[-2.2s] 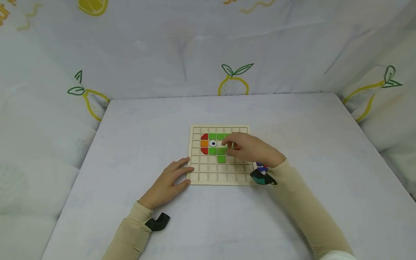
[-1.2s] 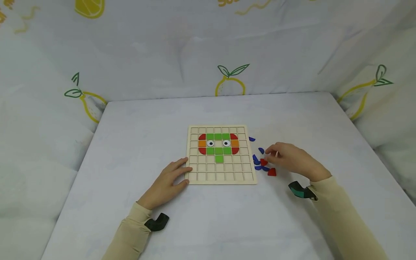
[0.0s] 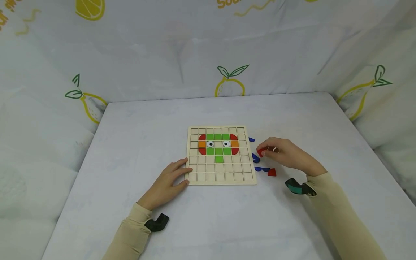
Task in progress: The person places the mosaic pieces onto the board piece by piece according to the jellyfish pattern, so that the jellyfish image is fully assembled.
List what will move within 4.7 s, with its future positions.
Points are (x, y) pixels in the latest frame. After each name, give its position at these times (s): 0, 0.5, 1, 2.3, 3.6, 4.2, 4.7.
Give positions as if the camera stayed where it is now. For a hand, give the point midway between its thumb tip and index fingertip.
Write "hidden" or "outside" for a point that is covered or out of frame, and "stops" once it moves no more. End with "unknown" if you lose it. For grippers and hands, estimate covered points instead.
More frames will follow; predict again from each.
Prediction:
red quarter-circle tile: (261, 152) (247, 145) (232, 149) (228, 159) stops
right hand: (265, 153) (252, 145) (237, 150) (230, 158) (266, 154) (277, 172) (277, 173)

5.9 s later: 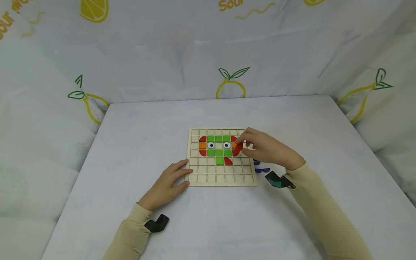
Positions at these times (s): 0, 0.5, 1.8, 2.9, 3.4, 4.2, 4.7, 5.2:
red quarter-circle tile: (239, 147) (217, 146) (210, 160) stops
blue semicircle tile: (252, 141) (252, 141) (252, 141) (252, 141) (252, 141) (252, 141) (246, 138) (241, 141)
right hand: (243, 150) (221, 150) (215, 163) (224, 150) (253, 131) (256, 143) (251, 141) (248, 144)

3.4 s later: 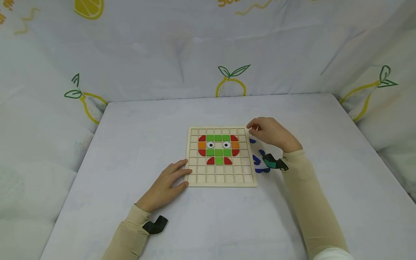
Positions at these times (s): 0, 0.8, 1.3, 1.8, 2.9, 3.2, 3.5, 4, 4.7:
blue semicircle tile: (252, 141) (252, 140) (246, 138) (242, 141) (232, 160) (231, 165) (230, 169) stops
right hand: (253, 130) (257, 142) (251, 141) (248, 144) (240, 160) (239, 165) (237, 170) stops

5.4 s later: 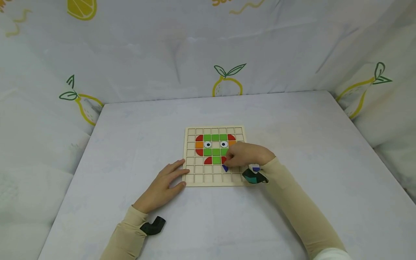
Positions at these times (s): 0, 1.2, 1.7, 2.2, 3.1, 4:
blue semicircle tile: hidden (258, 151) (254, 152) (243, 151) (230, 168) (225, 178)
right hand: (235, 167) (265, 151) (261, 153) (249, 153) (232, 168) (228, 177)

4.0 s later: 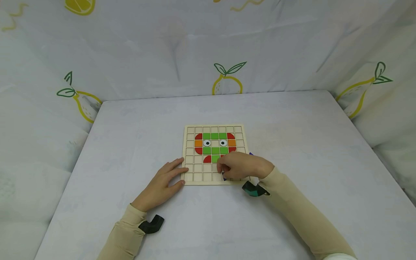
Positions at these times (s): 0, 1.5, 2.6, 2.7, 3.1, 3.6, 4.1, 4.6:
blue semicircle tile: (251, 154) (251, 154) (251, 148) (251, 148) (251, 148) (238, 146) (220, 153) (215, 165)
right hand: (227, 176) (255, 150) (255, 150) (255, 150) (256, 149) (244, 146) (225, 155) (220, 165)

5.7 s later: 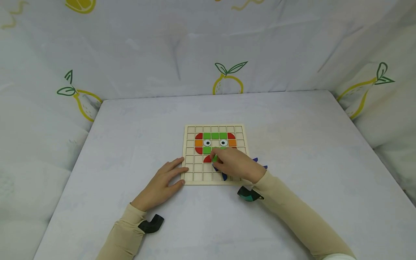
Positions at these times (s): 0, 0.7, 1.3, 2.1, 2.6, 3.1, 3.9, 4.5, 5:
blue semicircle tile: (255, 160) (255, 160) (254, 159) (253, 159) (251, 150) (252, 147) (238, 137) (224, 153) (217, 168)
right hand: (217, 163) (218, 169) (228, 154) (260, 160) (258, 152) (258, 150) (240, 137) (227, 157) (222, 169)

